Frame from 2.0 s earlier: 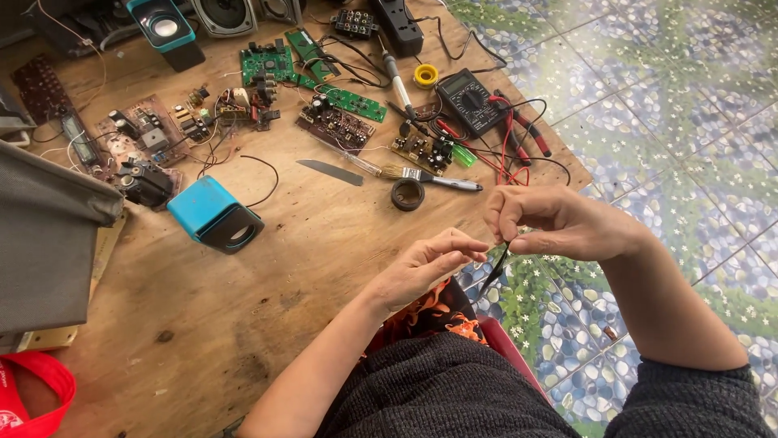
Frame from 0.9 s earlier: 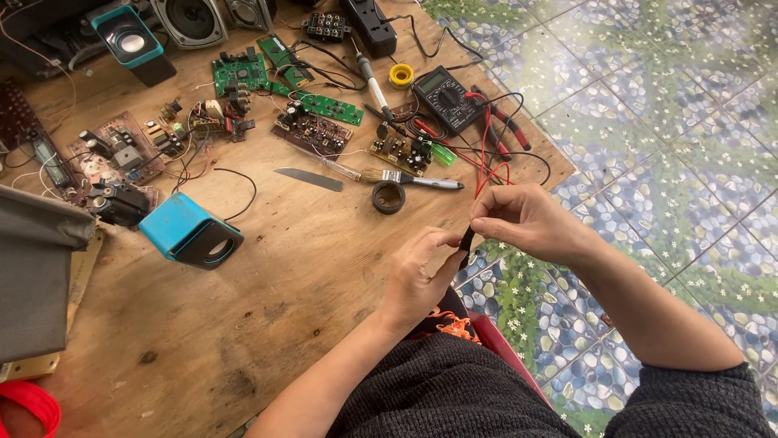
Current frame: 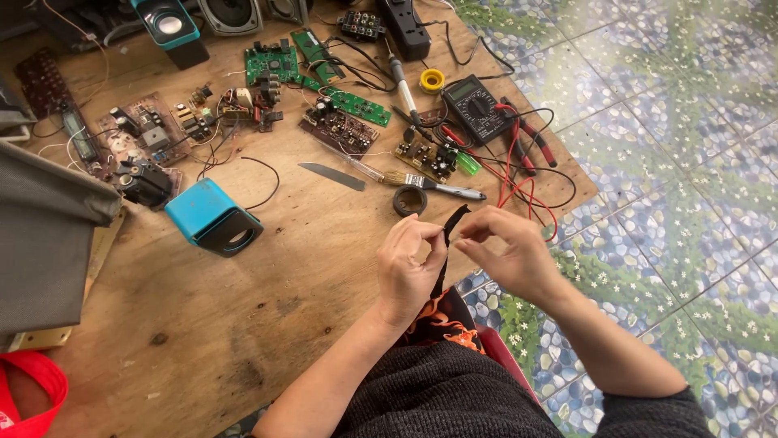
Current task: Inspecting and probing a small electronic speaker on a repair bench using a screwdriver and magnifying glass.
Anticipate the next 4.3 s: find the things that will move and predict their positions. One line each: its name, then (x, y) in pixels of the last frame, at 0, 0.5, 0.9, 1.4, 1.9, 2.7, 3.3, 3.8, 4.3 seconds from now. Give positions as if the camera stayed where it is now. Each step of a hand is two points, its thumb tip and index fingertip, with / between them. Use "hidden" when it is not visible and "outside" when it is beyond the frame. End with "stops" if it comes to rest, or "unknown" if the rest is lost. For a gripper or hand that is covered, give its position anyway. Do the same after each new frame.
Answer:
black tape strip: (445, 249) (426, 256) (421, 257) (426, 264) (424, 268) (424, 263) (416, 277) (424, 256) (422, 263)
left hand: (439, 233)/(442, 234) (422, 232)/(425, 231) (418, 235)/(418, 219) (420, 233)/(422, 223) (420, 233)/(423, 228) (415, 239)/(419, 235) (412, 236)/(417, 235) (411, 236)/(415, 230) (417, 235)/(421, 234)
right hand: (456, 240)/(458, 234) (434, 227)/(432, 228) (436, 228)/(436, 232) (433, 238)/(434, 242) (429, 240)/(432, 247) (430, 238)/(425, 237) (423, 230)/(420, 233) (430, 225)/(429, 231) (429, 234)/(430, 238)

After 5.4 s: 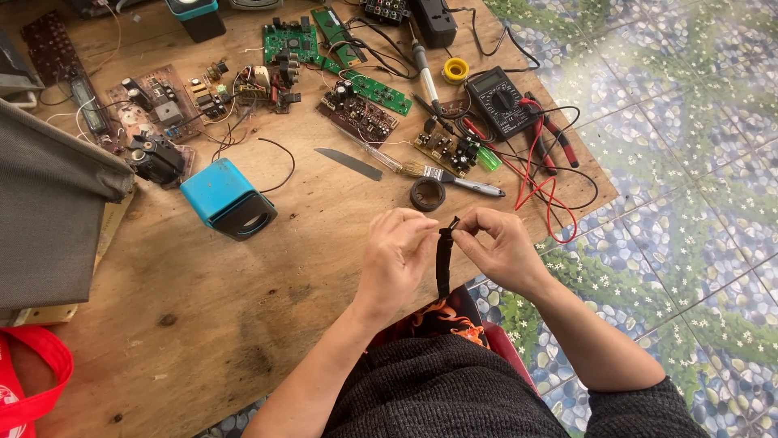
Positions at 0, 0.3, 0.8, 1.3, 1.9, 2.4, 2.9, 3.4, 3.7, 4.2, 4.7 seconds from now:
black tape strip: (444, 259) (443, 262) (441, 258) (424, 258) (430, 268) (426, 265) (414, 247) (400, 254) (389, 254) (382, 262) (378, 264)
left hand: (434, 235)/(441, 232) (440, 236)/(443, 233) (436, 233)/(439, 237) (420, 225)/(425, 226) (424, 226)/(428, 231) (420, 225)/(424, 228) (405, 217)/(416, 209) (394, 217)/(394, 217) (372, 218)/(370, 222) (369, 223)/(369, 227) (385, 219)/(389, 217)
right hand: (452, 234)/(457, 241) (451, 238)/(453, 246) (446, 235)/(445, 245) (457, 231)/(456, 218) (436, 228)/(435, 223) (434, 219)/(432, 223) (425, 216)/(427, 223) (406, 217)/(404, 225) (390, 217)/(386, 222) (379, 217)/(378, 223) (395, 220)/(399, 224)

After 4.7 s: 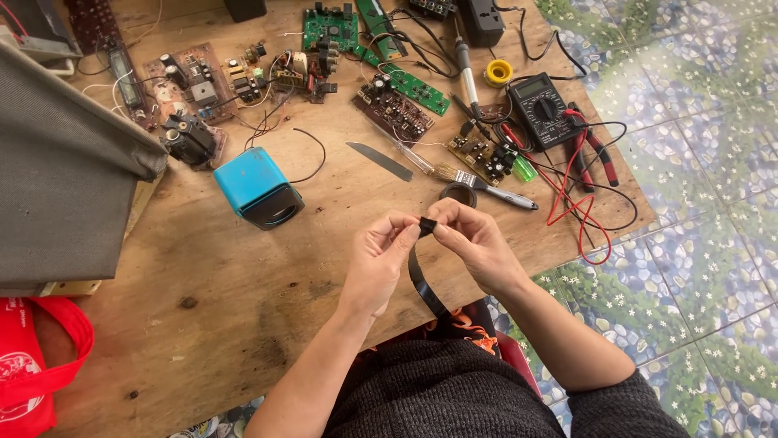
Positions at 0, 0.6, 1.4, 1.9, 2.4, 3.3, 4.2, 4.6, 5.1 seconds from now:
black tape strip: (417, 274) outside (698, 211) (589, 235) stops
small black speaker body: (258, 191) (258, 191) (258, 191) (258, 191) (258, 191) (262, 192) (251, 195) (245, 200) (247, 205)
blue speaker front cover: (269, 201) (269, 201) (269, 201) (269, 201) (269, 201) (283, 186) (317, 166) (335, 138) (312, 154)
left hand: (421, 224)/(425, 221) (445, 256)/(456, 237) (420, 258)/(427, 238) (396, 263)/(401, 241) (254, 229)/(179, 186) (276, 239)/(226, 171) (247, 202)/(219, 162) (211, 203)/(225, 170) (205, 205)/(220, 169)
right hand: (432, 225)/(435, 230) outside (653, 211)/(648, 211) (637, 223)/(639, 205) (657, 198)/(664, 195) (258, 223)/(288, 150) (313, 178)/(305, 146) (322, 149)/(357, 99) (300, 165)/(319, 110)

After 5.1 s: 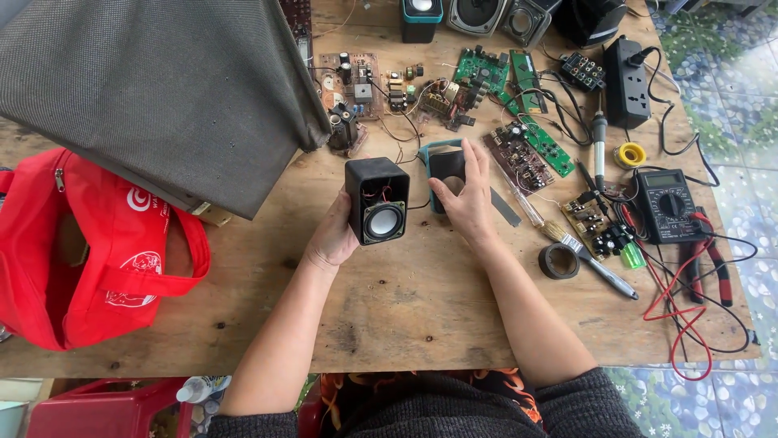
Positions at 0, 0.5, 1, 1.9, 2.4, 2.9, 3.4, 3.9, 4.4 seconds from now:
small black speaker body: (377, 200) (379, 201) (348, 190) (316, 219) (403, 254) (446, 228) (480, 177) (462, 221) (459, 213)
blue speaker front cover: (445, 174) (447, 174) (447, 174) (446, 173) (447, 154) stops
left hand: (345, 187)/(366, 161) (347, 192)/(367, 155) (317, 176)/(375, 177) (305, 184)/(366, 213) (395, 213)/(413, 239) (379, 197)/(421, 210) (374, 217)/(451, 265) (351, 217)/(354, 229) (414, 236)/(410, 203)
right hand: (429, 180)/(465, 138) (420, 217)/(422, 209) (536, 161)/(543, 146) (439, 213)/(459, 150) (444, 276)/(457, 172) (449, 259)/(461, 193) (474, 216)/(546, 160) (456, 250)/(498, 210) (450, 239)/(501, 206)

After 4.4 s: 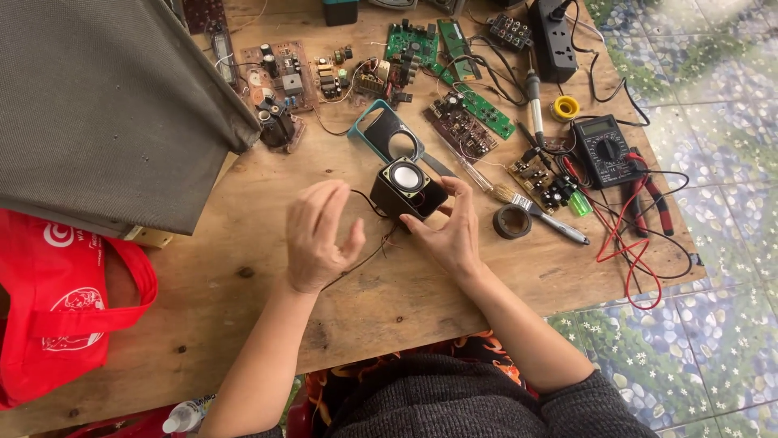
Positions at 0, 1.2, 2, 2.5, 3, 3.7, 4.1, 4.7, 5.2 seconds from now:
small black speaker body: (407, 191) (393, 198) (391, 219) (390, 216) (391, 215) (388, 208) (389, 212) (390, 219) (398, 218)
clear-handled screwdriver: (475, 175) (475, 175) (475, 175) (473, 174) (496, 159) (487, 192) (476, 178) (468, 164) (478, 164)
left hand: (363, 221)/(352, 189) (404, 238)/(357, 156) (398, 245)/(371, 183) (400, 238)/(368, 182) (400, 236)/(369, 182) (395, 231)/(367, 178) (400, 231)/(370, 181) (398, 243)/(368, 188) (401, 245)/(378, 186)
right hand: (403, 218)/(446, 177) (410, 250)/(417, 204) (567, 188)/(571, 172) (482, 182)/(490, 178) (495, 167)/(499, 156) (502, 201)/(530, 181) (509, 167)/(521, 140) (489, 158)/(496, 138) (509, 156)/(517, 140)

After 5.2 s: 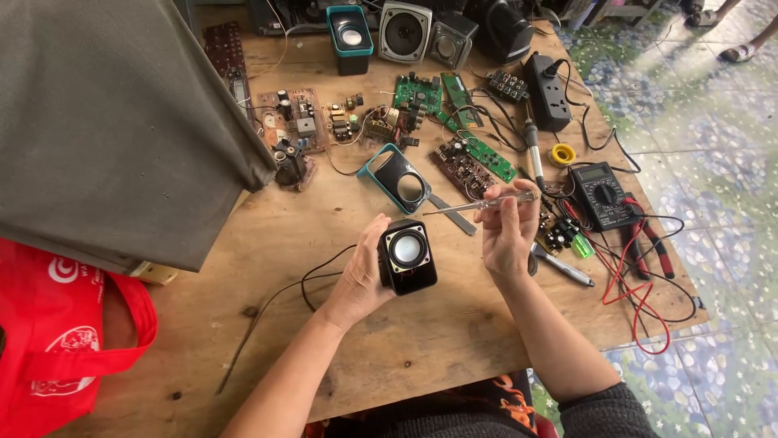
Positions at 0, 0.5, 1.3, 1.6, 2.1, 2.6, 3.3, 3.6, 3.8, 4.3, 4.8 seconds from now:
clear-handled screwdriver: (484, 204) (505, 244) (488, 245) (484, 248) (466, 250) (467, 235) (460, 215) stops
right hand: (515, 198)/(522, 182) (509, 256)/(542, 239) (484, 260)/(511, 245) (477, 260)/(498, 250) (447, 254)/(462, 244) (446, 237)/(456, 230) (452, 223)/(476, 203) (447, 222)/(464, 210) (442, 224)/(471, 209) (449, 224)/(477, 200) (451, 224)/(482, 202)

